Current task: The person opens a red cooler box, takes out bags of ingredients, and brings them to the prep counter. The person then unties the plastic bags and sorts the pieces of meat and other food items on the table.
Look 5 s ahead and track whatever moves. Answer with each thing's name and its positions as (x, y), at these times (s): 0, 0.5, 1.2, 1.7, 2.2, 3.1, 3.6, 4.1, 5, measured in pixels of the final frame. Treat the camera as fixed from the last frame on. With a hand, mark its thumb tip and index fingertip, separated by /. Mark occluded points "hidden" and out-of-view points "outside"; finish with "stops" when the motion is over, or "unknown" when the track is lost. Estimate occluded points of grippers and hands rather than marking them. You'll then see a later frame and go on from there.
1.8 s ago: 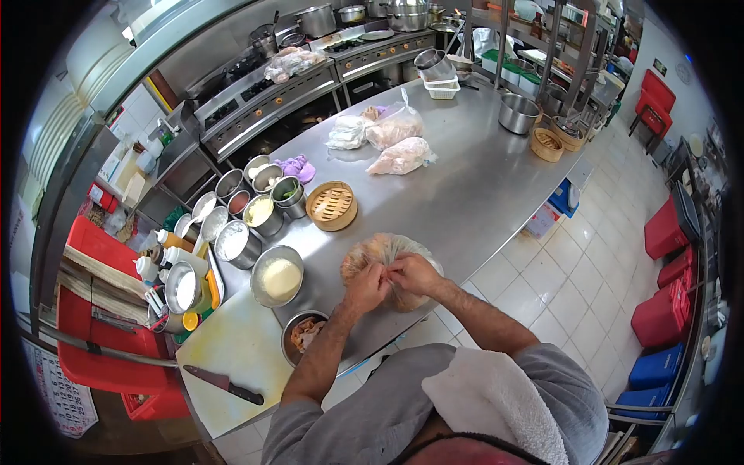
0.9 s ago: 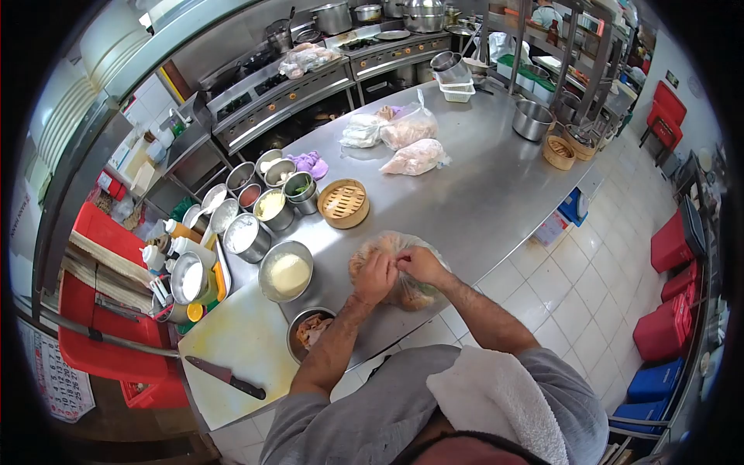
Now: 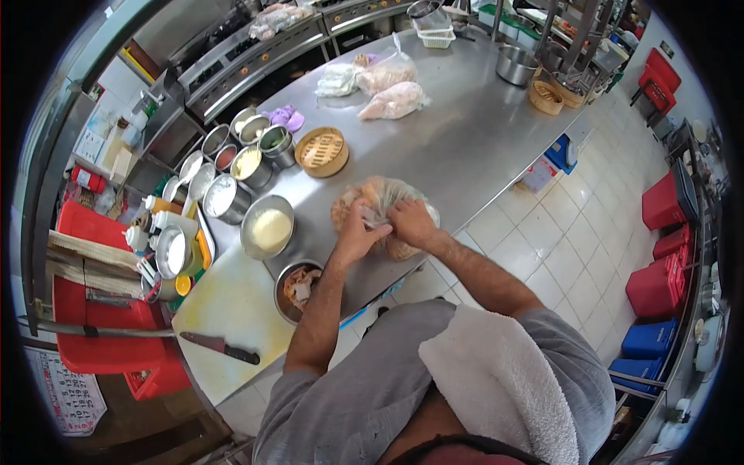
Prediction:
large clear bag of fried meat pieces: (385, 212) (403, 202) (409, 201) (406, 201) (411, 202) (396, 208) stops
knotted bag of green vegetables: hidden (426, 216) (422, 204) (420, 195) (429, 196) (466, 156) (485, 162) (486, 146) (406, 261)
left hand: (376, 216)/(368, 206) (391, 233)/(388, 225) (399, 226)/(388, 213) (410, 209)/(406, 184) (417, 203)/(415, 176) (463, 162)/(457, 147) (480, 182)/(470, 154) (473, 187)/(447, 164) (303, 404)/(287, 392)
right hand: (394, 226)/(393, 215) (431, 145)/(434, 145) (442, 215)/(440, 204) (433, 215)/(432, 195) (450, 199)/(455, 192) (481, 168)/(474, 149) (508, 159)/(490, 153) (498, 158)/(498, 144) (299, 296)/(294, 285)

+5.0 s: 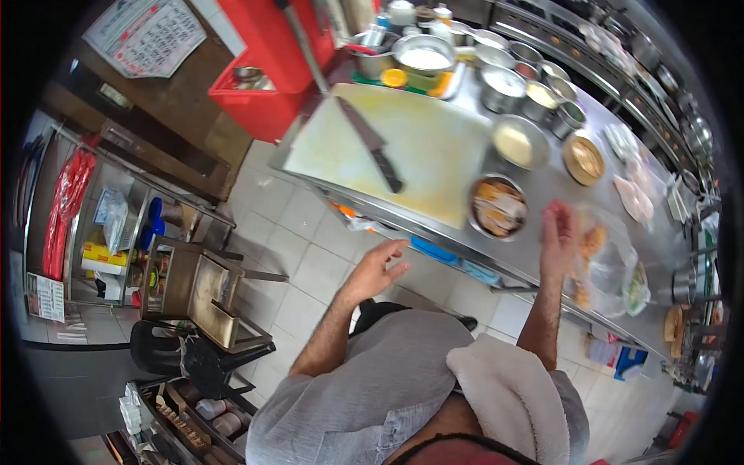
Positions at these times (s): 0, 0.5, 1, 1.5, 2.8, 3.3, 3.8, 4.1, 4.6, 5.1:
left hand: (408, 267)/(408, 243) (242, 221)/(242, 208) (200, 171)/(200, 166) (197, 116)/(200, 112) (238, 45)/(242, 42) (292, 13)/(297, 11) outside outside (487, 1)/(494, 3) (551, 25)/(556, 25)
right hand: (549, 213)/(554, 204) (270, 154)/(269, 149) (206, 115)/(204, 114) (247, 67)/(249, 64) (274, 8)/(277, 7) (311, 2)/(315, 2) outside outside (472, 25)/(473, 28) (566, 44)/(567, 46)

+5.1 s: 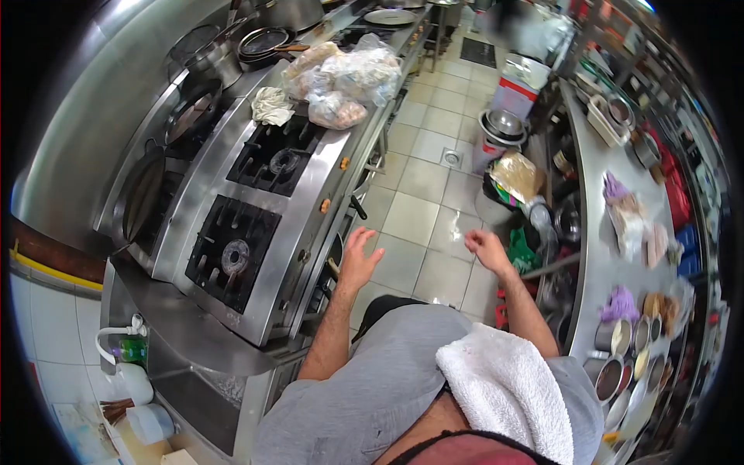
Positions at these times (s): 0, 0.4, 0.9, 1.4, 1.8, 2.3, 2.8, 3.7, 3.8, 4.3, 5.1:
long plastic-wrapped food roll: (309, 60) (309, 60) (309, 60) (306, 60) (325, 46) (330, 43) (339, 39) (342, 19) stops
clear bag of pink raw chicken: (366, 70) (366, 70) (366, 70) (366, 70) (366, 70) (366, 70) (366, 70) (366, 70) (366, 70) (362, 60) (357, 45)
clear bag of greyish food pieces: hidden (366, 89) (366, 89) (366, 89) (366, 89) (366, 89) (366, 89) (366, 89) (368, 87) (370, 80) (352, 73)
left hand: (379, 251)/(371, 231) (352, 130)/(335, 118) (334, 64)/(307, 54) (335, 72)/(312, 66) (332, 68)/(317, 66) (298, 67)/(299, 68) (282, 63)/(285, 64) (373, 51)/(345, 46) (389, 59)/(363, 54) (369, 52)/(359, 54) (370, 61)/(347, 55)
right hand: (466, 244)/(467, 243) (395, 114)/(392, 106) (369, 42)/(365, 33) (328, 53)/(308, 46) (344, 38)/(329, 37) (351, 43)/(330, 40) (345, 44)/(338, 42) (384, 47)/(368, 37) (385, 56)/(368, 43) (362, 31)/(361, 35) (354, 12)/(349, 13)

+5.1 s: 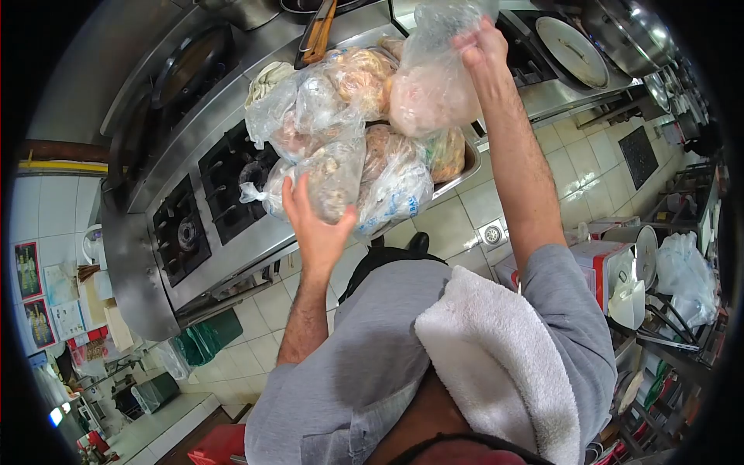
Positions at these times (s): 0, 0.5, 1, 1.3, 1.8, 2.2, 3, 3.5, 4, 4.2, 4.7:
clear bag of pink raw chicken: (435, 84) (427, 49) (443, 53) (443, 53) hidden hidden hidden hidden hidden hidden hidden
clear bag of greyish food pieces: (329, 180) (313, 167) (336, 183) (335, 185) (332, 185) hidden hidden hidden hidden hidden hidden
clear blue-printed bag of mixed ingredients: (444, 153) (444, 153) (430, 125) (428, 126) (414, 89) (147, 357) (161, 429) (175, 436) (175, 455) (176, 459) outside
thin bag of yellow and green vegetables: hidden (418, 106) (417, 110) (417, 113) (407, 68) (167, 313) (168, 428) (177, 439) (173, 457) (169, 458) outside
left hand: (344, 206)/(304, 175) (291, 183)/(274, 175) (369, 224)/(337, 195) (368, 226)/(335, 197) (370, 238)/(329, 200) (243, 299)/(221, 233) (181, 411)/(181, 426) (175, 441)/(177, 438) (173, 463)/(175, 460) outside outside
right hand: (482, 16)/(470, 12) (451, 3)/(449, 6) (440, 135)/(444, 112) (440, 113)/(446, 105) (474, 23)/(510, 17) (206, 236)/(213, 200) (151, 415)/(144, 409) (168, 445)/(163, 445) (147, 440)/(148, 443) (139, 447)/(139, 446) (148, 463)/(148, 462)

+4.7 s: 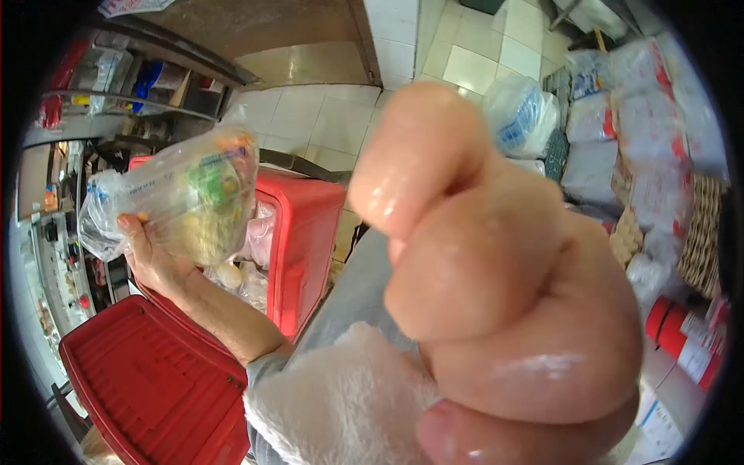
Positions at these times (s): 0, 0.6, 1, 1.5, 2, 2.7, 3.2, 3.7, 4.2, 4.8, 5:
large clear bag of fried meat pieces: (174, 402) (174, 402) (174, 402) (174, 402) (174, 402) (174, 402) (174, 402) (174, 402) (176, 415) (174, 423) (174, 423)
clear blue-printed bag of mixed ingredients: (184, 198) (168, 77) (151, 105) (134, 138) (113, 178) (105, 292) (110, 340) (123, 381) (151, 406) (160, 404) (157, 407)
thin bag of yellow and green vegetables: (209, 212) (186, 93) (169, 113) (147, 137) (118, 164) (102, 279) (103, 329) (115, 374) (143, 402) (156, 403) (154, 405)
left hand: (122, 222)/(139, 216) (127, 92)/(132, 96) (117, 119)/(123, 120) (108, 146)/(111, 151) (91, 189)/(95, 192) (91, 304)/(96, 303) (100, 352)/(105, 351) (117, 391)/(120, 389) (146, 413)/(150, 414) (154, 409)/(156, 408) (154, 406)/(154, 405)
right hand: (418, 418)/(436, 394) outside outside (147, 21)/(148, 19) (91, 85)/(92, 85) (59, 213)/(62, 219) (96, 301)/(100, 306) (146, 369)/(148, 377) (175, 402)/(178, 404) (161, 409)/(165, 417) (154, 411)/(154, 416)

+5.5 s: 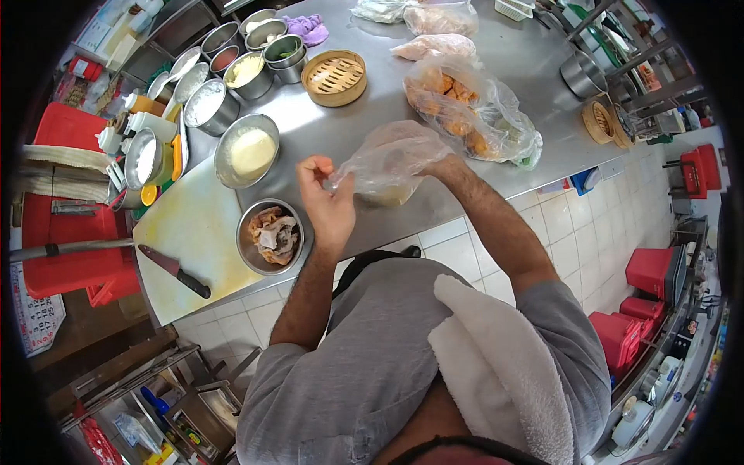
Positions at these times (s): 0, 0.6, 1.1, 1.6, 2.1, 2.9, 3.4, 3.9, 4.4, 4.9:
large clear bag of fried meat pieces: (463, 107) (463, 107) (463, 107) (463, 107) (463, 107) (470, 105) (456, 97) (469, 100) (482, 105) (486, 105)
clear blue-printed bag of mixed ingredients: (386, 165) (386, 183) (413, 175) (385, 149) (373, 144) (422, 158) (422, 158) (422, 158) (422, 158) (397, 152)
thin bag of yellow and green vegetables: (389, 180) (422, 155) (388, 130) (335, 83) (263, 130) (320, 153) stops
piece of golden fried meat: hidden hidden hidden hidden hidden hidden (470, 96) (471, 90) (493, 139) (499, 128)
left hand: (349, 174)/(336, 166) (350, 193)/(351, 154) (401, 169)/(389, 124) (302, 46)/(304, 34) (259, 99)/(262, 99) (432, 90)/(429, 68) (416, 85)/(408, 79) (444, 106)/(450, 86) (471, 155)/(470, 139) (389, 183)/(378, 154)
right hand: (384, 163)/(372, 153) (419, 83)/(412, 95) (394, 41)/(386, 47) (408, 165)/(412, 143) (375, 164)/(371, 147) (491, 112)/(486, 105) (476, 73)/(473, 71) (485, 102)/(476, 79) (509, 156)/(492, 134) (444, 172)/(429, 167)

